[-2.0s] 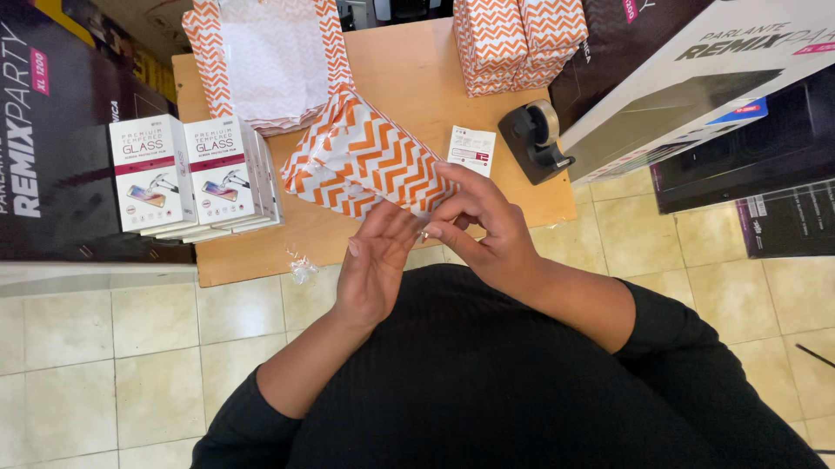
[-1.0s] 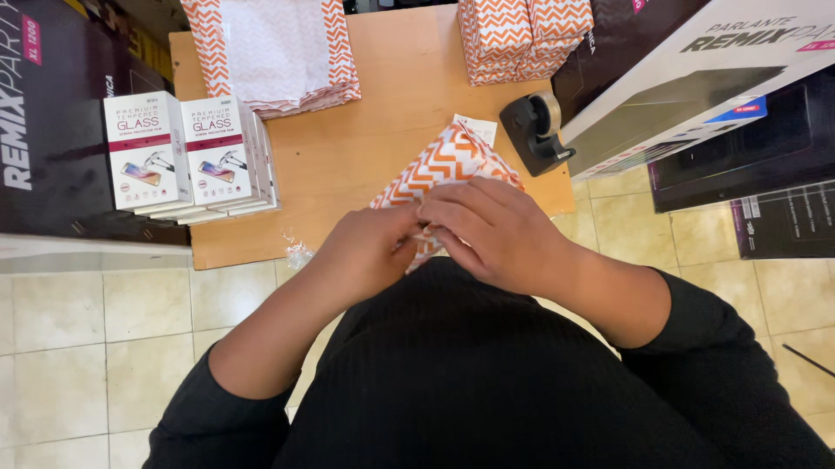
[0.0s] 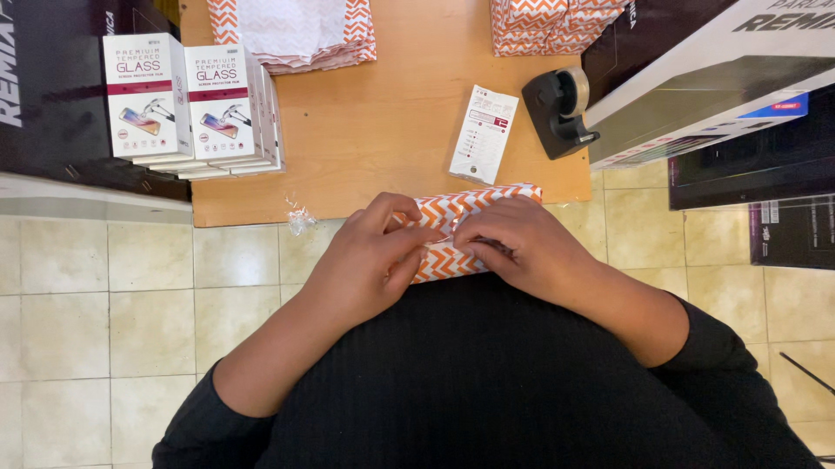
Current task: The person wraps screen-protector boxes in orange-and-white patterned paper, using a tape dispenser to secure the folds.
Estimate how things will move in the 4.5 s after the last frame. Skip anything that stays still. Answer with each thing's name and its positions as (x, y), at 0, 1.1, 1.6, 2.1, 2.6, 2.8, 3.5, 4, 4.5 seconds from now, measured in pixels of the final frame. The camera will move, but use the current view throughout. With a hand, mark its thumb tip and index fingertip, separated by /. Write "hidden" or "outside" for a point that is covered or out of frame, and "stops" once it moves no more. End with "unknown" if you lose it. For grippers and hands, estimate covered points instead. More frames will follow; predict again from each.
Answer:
box wrapped in orange-and-white zigzag paper: (450, 234) (445, 249) (449, 251) (453, 243) (464, 182) (498, 192) (497, 232) (483, 231) (473, 213)
left hand: (422, 251)/(432, 242) (432, 252)/(414, 253) (432, 267)/(420, 268) (425, 261)/(414, 264) (378, 229)/(381, 237) (422, 234)/(416, 229) (449, 226)/(449, 205) (448, 234)/(458, 218) (438, 224)/(436, 210)
right hand: (460, 246)/(455, 247) (458, 253)/(460, 253) (460, 265)/(462, 263) (469, 256)/(475, 252) (488, 277)/(501, 190) (503, 245)/(511, 195) (507, 255)/(523, 186) (490, 259)/(503, 174) (485, 241)/(520, 168)

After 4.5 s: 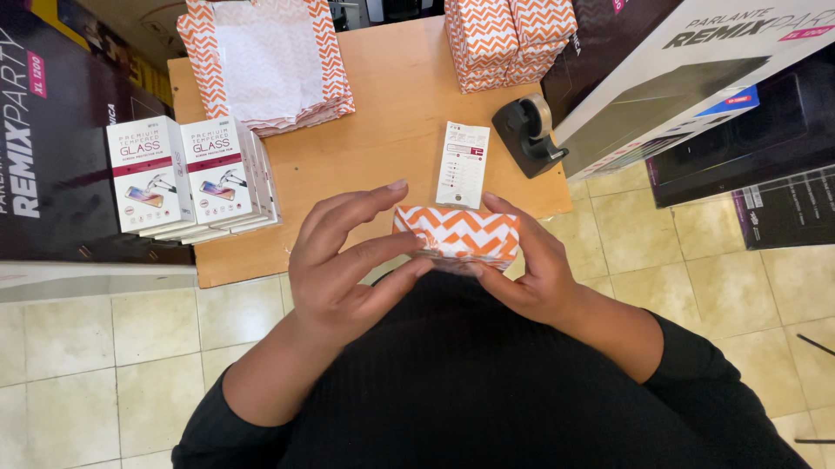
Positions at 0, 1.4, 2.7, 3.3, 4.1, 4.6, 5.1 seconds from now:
box wrapped in orange-and-white zigzag paper: (457, 238) (481, 195) (450, 185) (451, 170) (446, 175) (447, 206) (442, 210)
left hand: (425, 253)/(421, 240) (290, 238)/(293, 240) (468, 296)/(461, 231) (487, 302)/(435, 211) (480, 273)/(417, 194) (382, 210)/(370, 211) (395, 205)/(392, 195)
right hand: (474, 262)/(494, 193) (489, 220)/(506, 168) (450, 217)/(485, 193) (461, 210)/(484, 180) (457, 207)/(474, 185) (469, 218)/(479, 178) (469, 223)/(450, 165)

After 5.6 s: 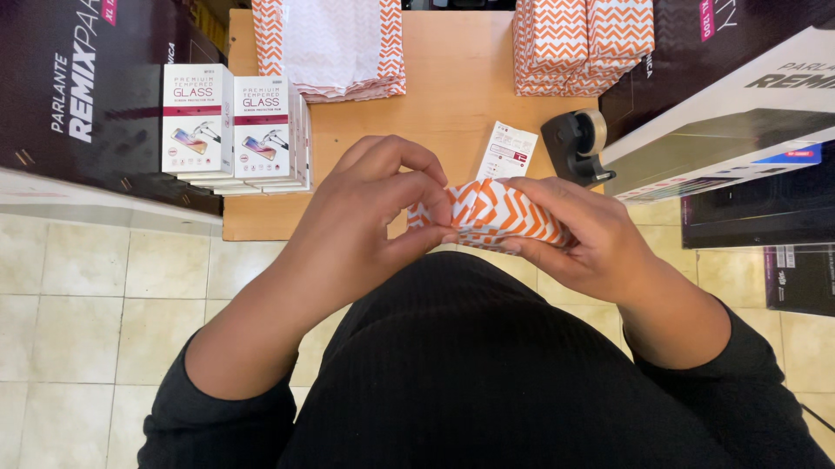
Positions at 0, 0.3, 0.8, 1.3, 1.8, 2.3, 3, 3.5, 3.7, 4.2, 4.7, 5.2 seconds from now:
box wrapped in orange-and-white zigzag paper: (493, 215) (500, 217) (498, 216) (494, 223) (492, 216) (501, 217) (496, 191) (481, 203) (494, 203) (482, 209) (491, 179) (490, 184)
left hand: (455, 232)/(440, 221) (454, 220)/(442, 215) (452, 231)/(444, 227) (444, 249)/(444, 240) (360, 205)/(347, 206) (325, 235)/(307, 226) (430, 232)/(430, 206) (461, 190)/(451, 112) (455, 216)/(455, 167) (487, 272)/(468, 215) (506, 271)/(518, 217) (502, 288)/(492, 238)
right hand: (503, 245)/(505, 190) (507, 245)/(510, 187) (504, 234)/(508, 184) (509, 236)/(512, 186) (512, 227)/(514, 178) (521, 225)/(520, 178) (514, 194)/(516, 148) (495, 202)/(477, 165) (503, 190)/(483, 158) (504, 185)/(469, 210) (511, 129)/(457, 160) (518, 147)/(461, 163)

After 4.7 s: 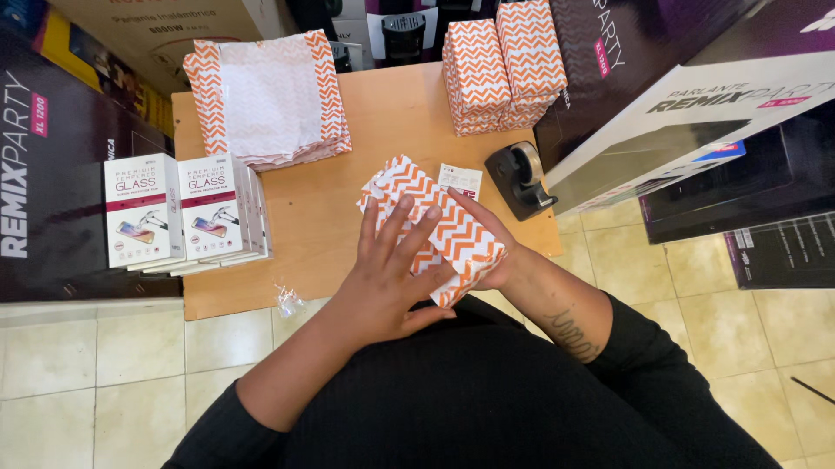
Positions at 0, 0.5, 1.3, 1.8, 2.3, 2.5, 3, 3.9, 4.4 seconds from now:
box wrapped in orange-and-white zigzag paper: (433, 231) (432, 237) (482, 195) (480, 205) (474, 207) (477, 201) (505, 195) (545, 183) (577, 201)
left hand: (461, 318)/(462, 266) (455, 339)/(439, 291) (445, 288)/(432, 272) (455, 298)/(455, 301) (443, 295)/(445, 296) (431, 294)/(433, 297) (262, 273)/(260, 275) (403, 326)/(400, 302) (457, 356)/(462, 320)
right hand: (444, 181)/(402, 214) (454, 197)/(405, 217) (502, 182)/(446, 171) (524, 202)/(465, 186) (517, 198)/(463, 190) (518, 197)/(463, 189) (555, 184)/(509, 179) (560, 216)/(512, 205) (554, 222)/(506, 208)

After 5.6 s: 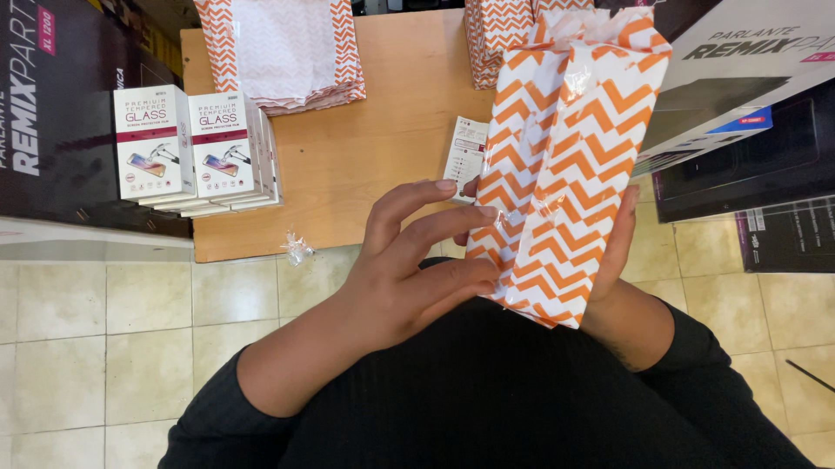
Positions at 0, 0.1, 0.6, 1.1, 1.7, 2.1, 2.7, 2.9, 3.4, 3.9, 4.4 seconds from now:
box wrapped in orange-and-white zigzag paper: (564, 176) (560, 177) (610, 161) (590, 163) (559, 171) (552, 170) (666, 171) (711, 187) (731, 234) (728, 243) (773, 311)
left hand: (491, 284)/(496, 267) (491, 284)/(494, 267) (493, 290)/(483, 282) (492, 285)/(472, 287) (344, 219)/(332, 210) (312, 244)/(305, 243) (495, 257)/(502, 219) (523, 255)/(523, 218) (547, 238)/(533, 232) (559, 233)/(542, 231) (614, 250)/(591, 250)
right hand: (591, 194)/(538, 171) (593, 195)/(540, 172) (602, 201)/(547, 174) (612, 206)/(553, 176) (648, 218)/(584, 181) (658, 194)/(560, 140) (720, 223)/(621, 124) (745, 253)/(717, 146) (733, 315)/(706, 188) (717, 305)/(700, 196) (740, 315)/(733, 243)

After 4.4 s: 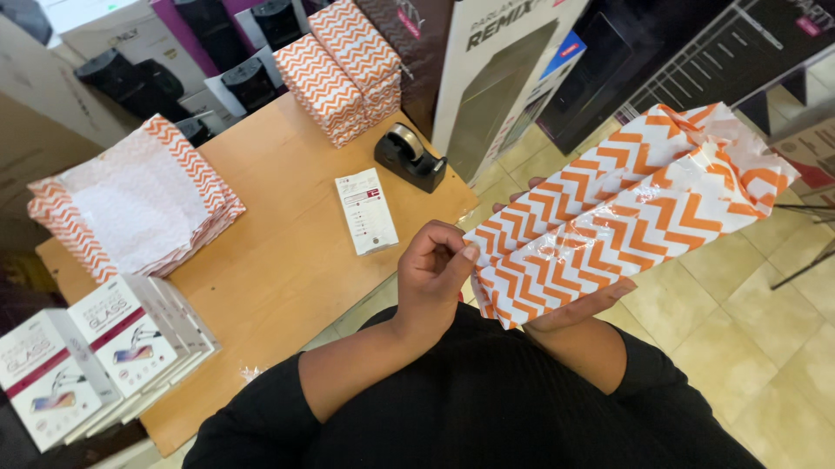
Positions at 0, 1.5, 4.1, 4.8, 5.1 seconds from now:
box wrapped in orange-and-white zigzag paper: (620, 218) (816, 377) (473, 162) (354, 242) (289, 263)
left hand: (475, 244)/(461, 253) (691, 345)/(688, 345) (239, 376)/(222, 398) (359, 380)/(342, 302) (327, 362)/(267, 257)
right hand: (610, 229)/(577, 172) outside/(755, 410) (588, 229)/(551, 208) (377, 202)/(348, 200) (312, 227)/(288, 218)

